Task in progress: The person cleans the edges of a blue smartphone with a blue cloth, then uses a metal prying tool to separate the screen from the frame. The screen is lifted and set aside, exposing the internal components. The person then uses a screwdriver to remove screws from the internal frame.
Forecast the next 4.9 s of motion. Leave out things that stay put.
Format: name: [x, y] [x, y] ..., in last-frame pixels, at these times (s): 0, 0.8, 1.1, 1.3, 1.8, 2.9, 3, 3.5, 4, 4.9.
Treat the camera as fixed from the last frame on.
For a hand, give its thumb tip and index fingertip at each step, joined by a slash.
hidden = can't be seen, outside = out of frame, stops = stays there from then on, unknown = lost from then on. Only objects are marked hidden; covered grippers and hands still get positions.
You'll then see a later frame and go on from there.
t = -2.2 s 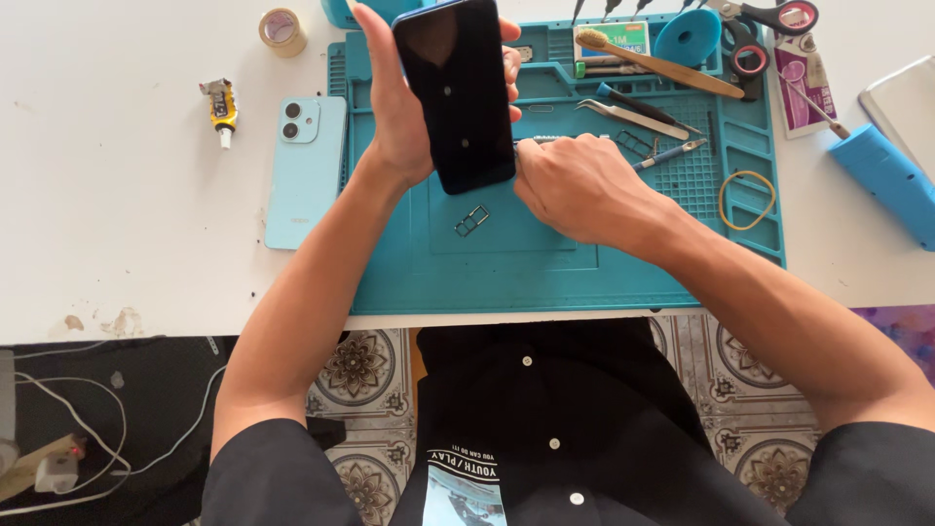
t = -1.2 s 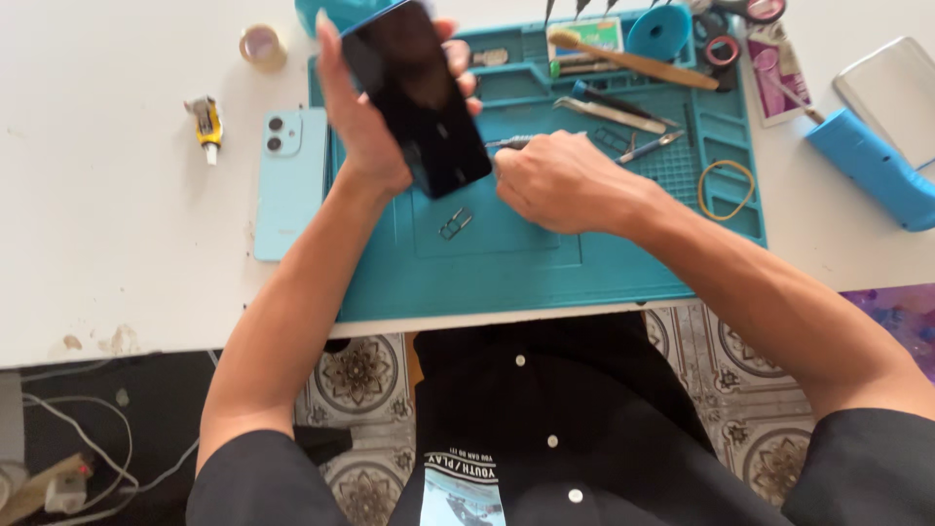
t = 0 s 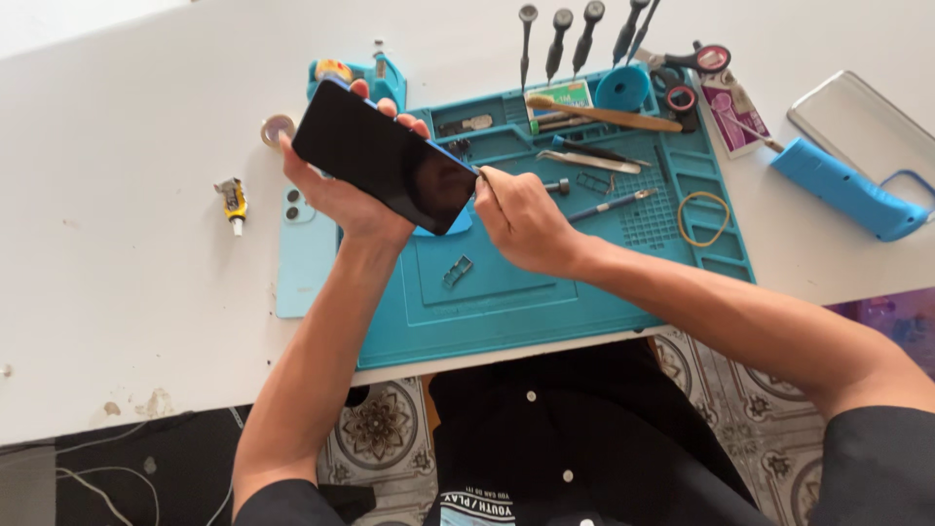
blue smartphone with black screen: [384, 156] [429, 144] [478, 154] [486, 200] [447, 113] [429, 136] [430, 136] [428, 136] [429, 139] [429, 144]
thin flat metal prying blade: [476, 169] [518, 99] [561, 70] [529, 104] hidden hidden hidden hidden hidden hidden
left hand: [278, 138]/[358, 90] [324, 138]/[404, 79] [389, 126]/[505, 125] [464, 209]/[520, 152] [443, 139]/[427, 83] [469, 153]/[432, 121] [470, 152]/[433, 121] [468, 150]/[431, 129] [431, 125]/[442, 134] [425, 129]/[438, 138]
right hand: [476, 183]/[486, 200] [514, 111]/[483, 129] [546, 73]/[529, 78] [519, 104]/[505, 95] [503, 169]/[497, 131] [484, 198]/[478, 181] [486, 195]/[478, 178] [485, 192]/[479, 178] [483, 196]/[471, 174] [480, 190]/[469, 183]

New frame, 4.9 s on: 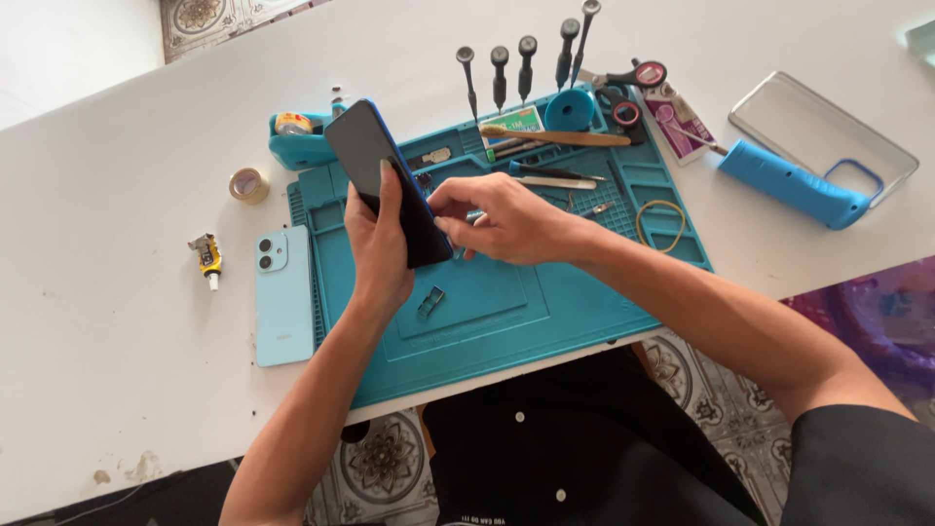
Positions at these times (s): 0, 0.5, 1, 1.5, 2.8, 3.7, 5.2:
blue smartphone with black screen: [389, 184] [371, 177] [367, 178] [365, 178] [367, 181] [377, 185] [365, 195]
left hand: [382, 171]/[397, 177] [369, 164]/[382, 171] [367, 166]/[375, 172] [370, 168]/[373, 170] [383, 173]/[377, 179] [374, 174]/[382, 185] [364, 180]/[375, 190]
right hand: [440, 223]/[431, 218] [446, 241]/[411, 199] [445, 240]/[413, 200] [449, 236]/[415, 197] [442, 256]/[400, 210] [450, 259]/[406, 195] [444, 245]/[417, 202]

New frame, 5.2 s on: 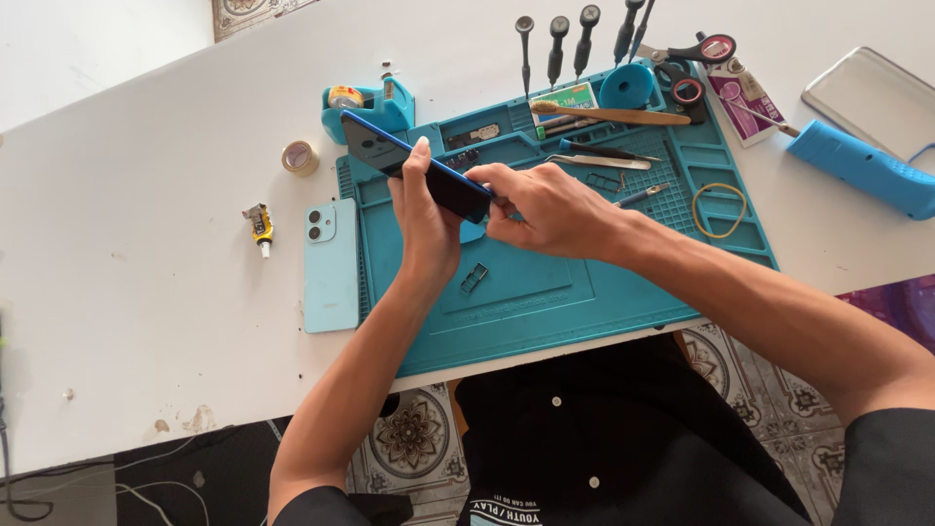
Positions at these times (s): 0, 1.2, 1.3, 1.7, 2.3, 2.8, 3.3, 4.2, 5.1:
blue smartphone with black screen: [416, 167] [396, 147] [393, 148] [392, 153] [376, 153] [403, 168] [426, 181] [419, 202] [426, 173]
thin flat metal prying blade: hidden [484, 208] [480, 190] [488, 179] [474, 171] [494, 145] [499, 147] [501, 154] [504, 158]
left hand: [417, 150]/[425, 162] [390, 125]/[406, 137] [382, 128]/[415, 144] [383, 139]/[415, 141] [393, 145]/[381, 137] [430, 147]/[413, 111] [487, 168]/[445, 128] [481, 178]/[471, 142] [481, 190]/[491, 160]
right hand: [494, 218]/[469, 174] [498, 229]/[505, 201] [498, 204]/[504, 193] [480, 197]/[471, 169] [475, 189]/[474, 177] [493, 151]/[491, 165] [498, 153]/[496, 167] [498, 153]/[495, 164] [493, 164]/[488, 162]

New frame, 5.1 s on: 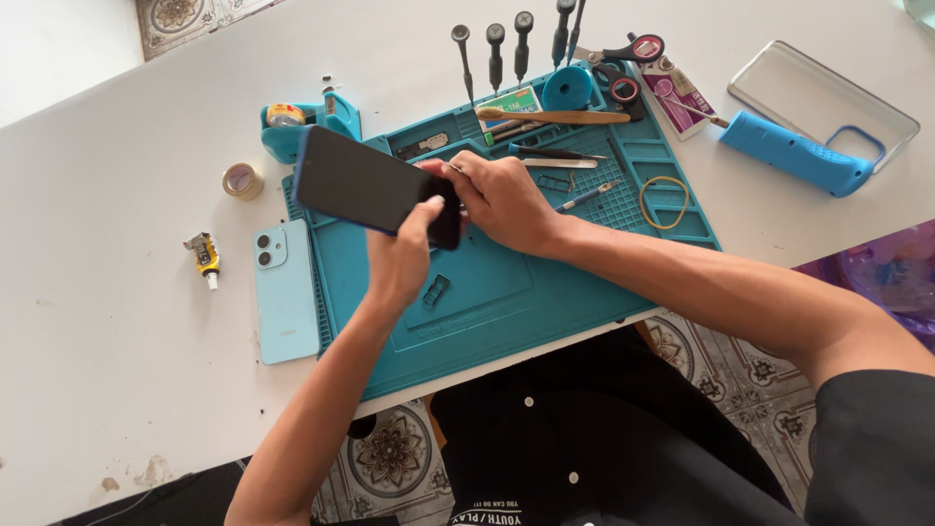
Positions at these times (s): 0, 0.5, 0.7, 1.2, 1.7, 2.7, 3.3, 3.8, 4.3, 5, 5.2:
blue smartphone with black screen: [377, 187] [358, 152] [344, 167] [348, 175] [381, 177] [342, 177] [358, 180] [353, 179] [367, 175] [394, 227] [424, 243]
thin flat metal prying blade: [454, 167] [446, 172] [422, 205] [426, 229] [436, 202] [440, 198] [436, 202] [437, 200] [441, 181] [439, 169] [436, 169]
left hand: [434, 200]/[441, 169] [380, 144]/[401, 148] [345, 151]/[370, 150] [336, 164]/[373, 164] [407, 170]/[418, 166] [340, 163]/[358, 150] [375, 170]/[379, 157] [392, 173]/[386, 156] [408, 174]/[402, 151] [438, 201]/[443, 147] [452, 216]/[432, 149]
right hand: [444, 174]/[439, 171] [443, 185]/[448, 178] [436, 223]/[439, 207] [430, 234]/[453, 233] [444, 211]/[460, 212] [434, 211]/[444, 204] [448, 211]/[435, 187] [437, 211]/[430, 175] [445, 195]/[449, 185] [465, 186]/[444, 164] [459, 187]/[433, 166]

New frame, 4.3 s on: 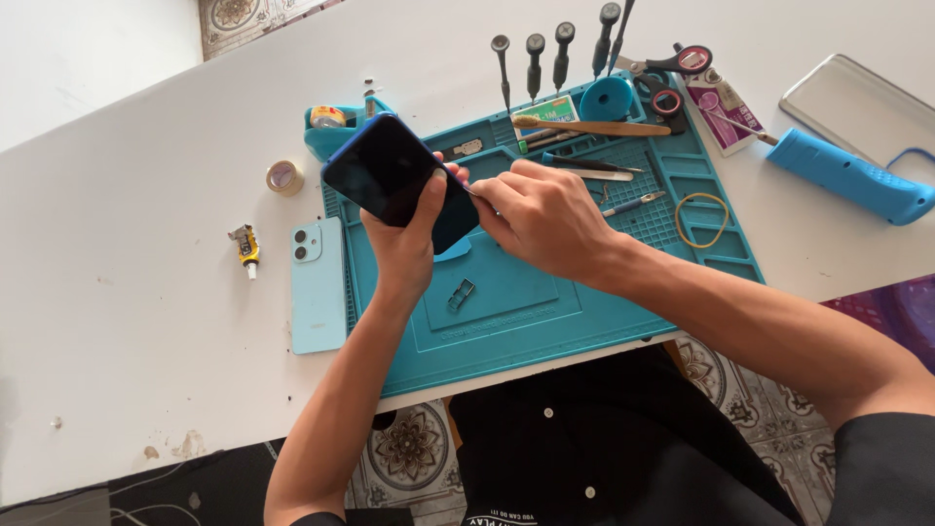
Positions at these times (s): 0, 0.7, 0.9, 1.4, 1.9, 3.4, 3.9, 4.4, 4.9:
blue smartphone with black screen: [400, 181] [423, 233] [451, 250] [445, 243] [468, 230] [491, 234] [469, 227] [469, 226] [462, 221]
thin flat metal prying blade: [472, 190] [471, 178] [468, 180] [467, 186] [481, 178] [490, 168] [479, 186] [481, 194] [482, 197]
left hand: [440, 181]/[436, 158] [468, 209]/[476, 157] [481, 224]/[465, 159] [470, 209]/[444, 170] [478, 225]/[455, 181] [472, 255]/[459, 142] [455, 230]/[445, 154] [460, 219]/[448, 162] [457, 218]/[436, 156]
right hand: [475, 203]/[480, 194] [496, 196]/[476, 174] [490, 197]/[464, 177] [479, 210]/[447, 174] [483, 195]/[458, 147] [483, 190]/[491, 199] [473, 211]/[482, 210] [474, 220]/[488, 218] [474, 221]/[490, 222]

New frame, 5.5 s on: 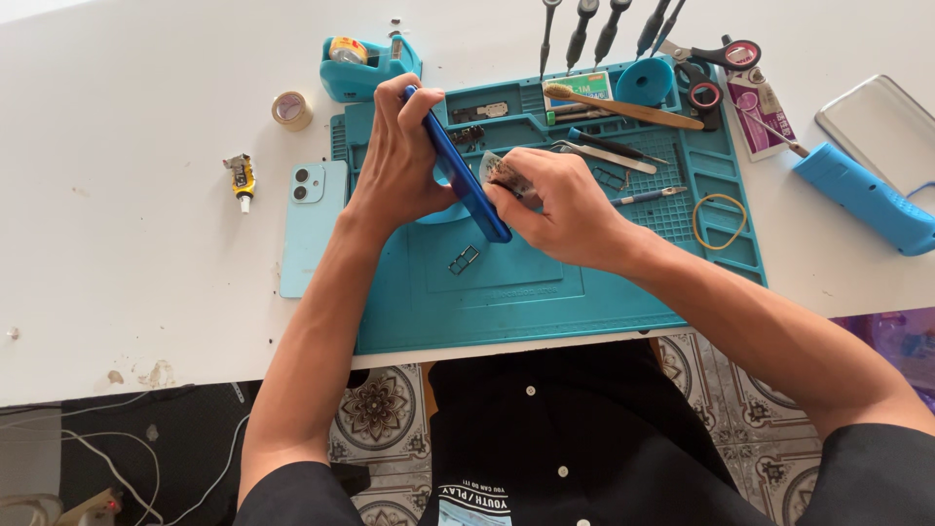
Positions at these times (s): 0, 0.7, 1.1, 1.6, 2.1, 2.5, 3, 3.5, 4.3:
blue smartphone with black screen: [459, 168] [456, 160] [446, 156] [432, 159] [412, 165] [410, 161] stops
thin flat metal prying blade: [498, 171] [505, 180] [496, 185] [491, 184] [475, 200] [475, 210] [473, 223] [474, 217] [464, 220]
left hand: [459, 174]/[434, 89] [454, 167]/[434, 83] [431, 159]/[428, 74] [398, 134]/[416, 89] [401, 115]/[380, 94] [394, 112]/[378, 94] [388, 107]/[376, 97] [384, 99]/[377, 99] [382, 95]/[376, 101]
right hand: [488, 194]/[500, 194] [496, 201]/[499, 194] [486, 211]/[501, 208] [480, 201]/[493, 199] [467, 226]/[484, 225] [466, 232]/[473, 223] [469, 233]/[462, 224] [467, 222]/[464, 217] [458, 229]/[458, 224]

